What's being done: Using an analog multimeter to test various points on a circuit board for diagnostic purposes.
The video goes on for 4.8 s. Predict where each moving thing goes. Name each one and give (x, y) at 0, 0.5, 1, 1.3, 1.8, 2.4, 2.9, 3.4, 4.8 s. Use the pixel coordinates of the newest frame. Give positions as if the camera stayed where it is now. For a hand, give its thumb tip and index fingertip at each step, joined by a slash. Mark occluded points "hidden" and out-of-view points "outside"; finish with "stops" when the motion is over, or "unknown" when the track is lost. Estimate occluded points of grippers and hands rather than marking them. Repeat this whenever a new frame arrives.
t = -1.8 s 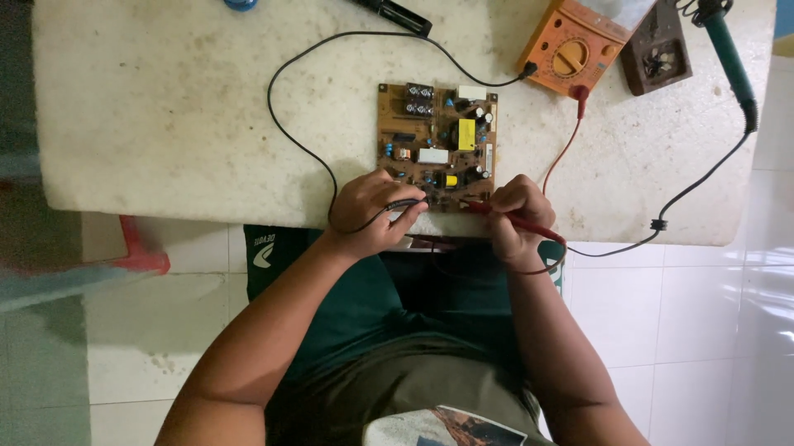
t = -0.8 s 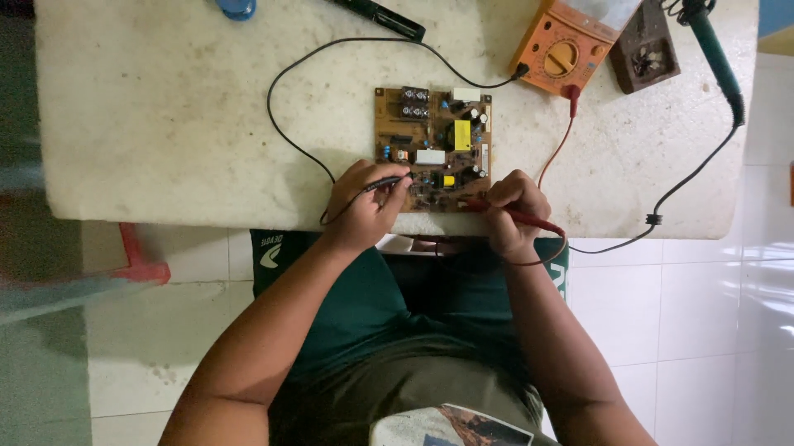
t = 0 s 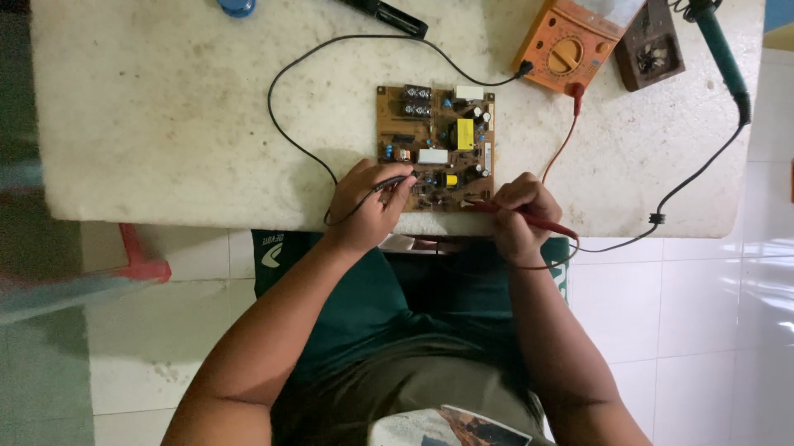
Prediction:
red multimeter probe: (524, 217) (524, 213) (521, 215) (516, 216) (516, 216) (517, 216) (517, 217) (518, 216) (552, 196)
right hand: (501, 209)/(509, 210) (501, 205)/(510, 207) (502, 204)/(512, 209) (497, 205)/(505, 209) (498, 206)/(505, 211) (498, 206)/(507, 211) (502, 205)/(508, 213) (503, 205)/(509, 213) (528, 185)/(541, 190)

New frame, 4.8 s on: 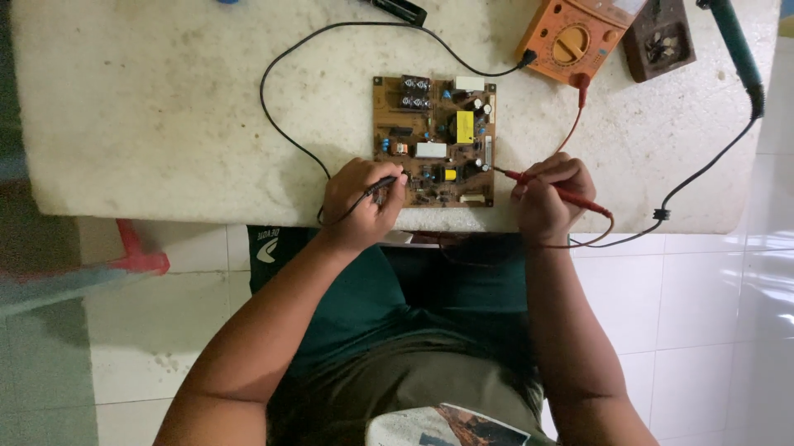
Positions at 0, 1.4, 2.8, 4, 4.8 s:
red multimeter probe: (553, 192) (532, 184) (544, 200) (544, 215) (543, 215)
right hand: (529, 181)/(542, 186) (512, 172)/(521, 177) (527, 185)/(533, 186) (522, 201)/(530, 206) (520, 203)/(531, 207)

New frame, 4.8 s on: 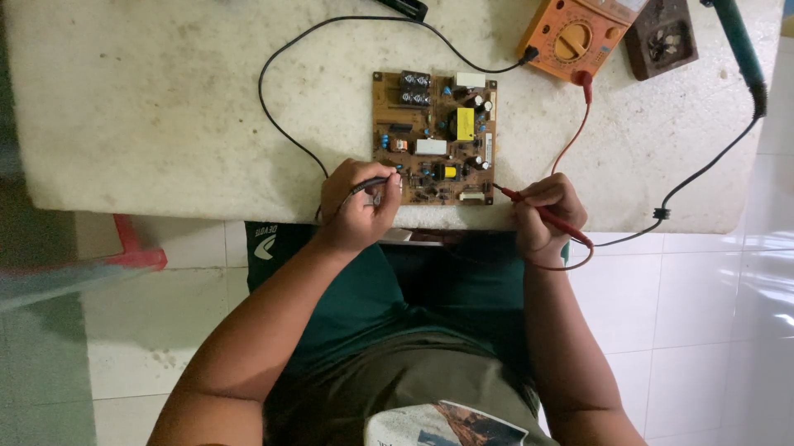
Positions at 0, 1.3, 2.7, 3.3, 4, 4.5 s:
black multimeter probe: (371, 182) (383, 182) (389, 185) (391, 192) (390, 186) (386, 186)
left hand: (396, 174)/(391, 173) (406, 177)/(401, 177) (410, 181)/(407, 181) (407, 184)/(409, 186) (409, 178)/(405, 184) (411, 182)/(405, 180)

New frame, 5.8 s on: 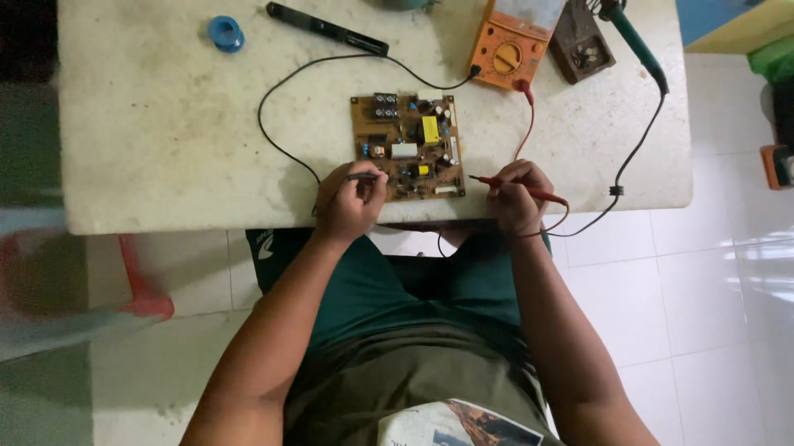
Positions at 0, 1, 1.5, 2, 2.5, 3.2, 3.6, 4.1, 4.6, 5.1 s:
red multimeter probe: (519, 190) (507, 188) (493, 189) (489, 187) (488, 189) (492, 187) (490, 184) (472, 222) (465, 227) (473, 222)
right hand: (503, 183)/(505, 185) (482, 188)/(488, 187) (469, 189)/(478, 190) (463, 189)/(471, 188) (465, 187)/(472, 188) (470, 187)/(480, 188) (465, 187)/(475, 185) (456, 204)/(456, 215) (452, 216)/(451, 221) (454, 207)/(460, 216)

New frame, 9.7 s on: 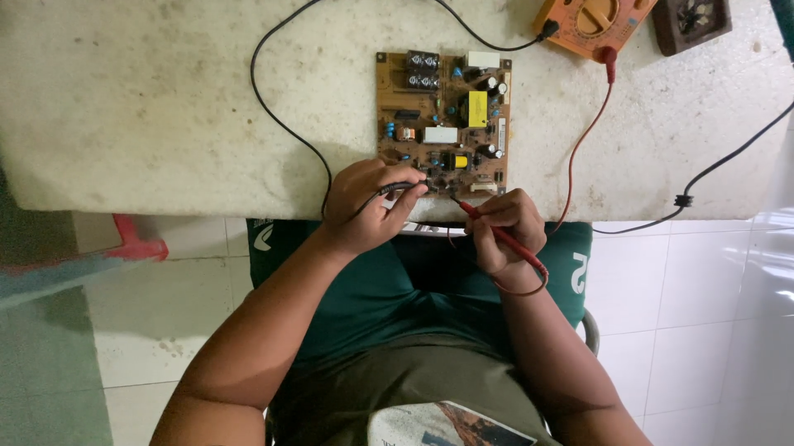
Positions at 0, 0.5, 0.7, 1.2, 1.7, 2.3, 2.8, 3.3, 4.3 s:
black multimeter probe: (401, 186) (404, 186) (403, 187) (403, 187) (403, 186) (403, 186) (401, 187) (330, 143) (353, 150)
red multimeter probe: (501, 235) (500, 235) (500, 235) (538, 225) (539, 199) stops
left hand: (427, 184)/(422, 176) (427, 185)/(424, 177) (427, 185)/(424, 177) (426, 186)/(422, 179) (424, 184)/(423, 178) (424, 185)/(423, 177) (424, 185)/(422, 179) (356, 136)/(344, 140) (380, 146)/(377, 147)
right hand: (482, 217)/(485, 226) (480, 217)/(484, 225) (479, 217)/(485, 225) (505, 204)/(524, 217) (516, 189)/(531, 195) (507, 189)/(523, 194) stops

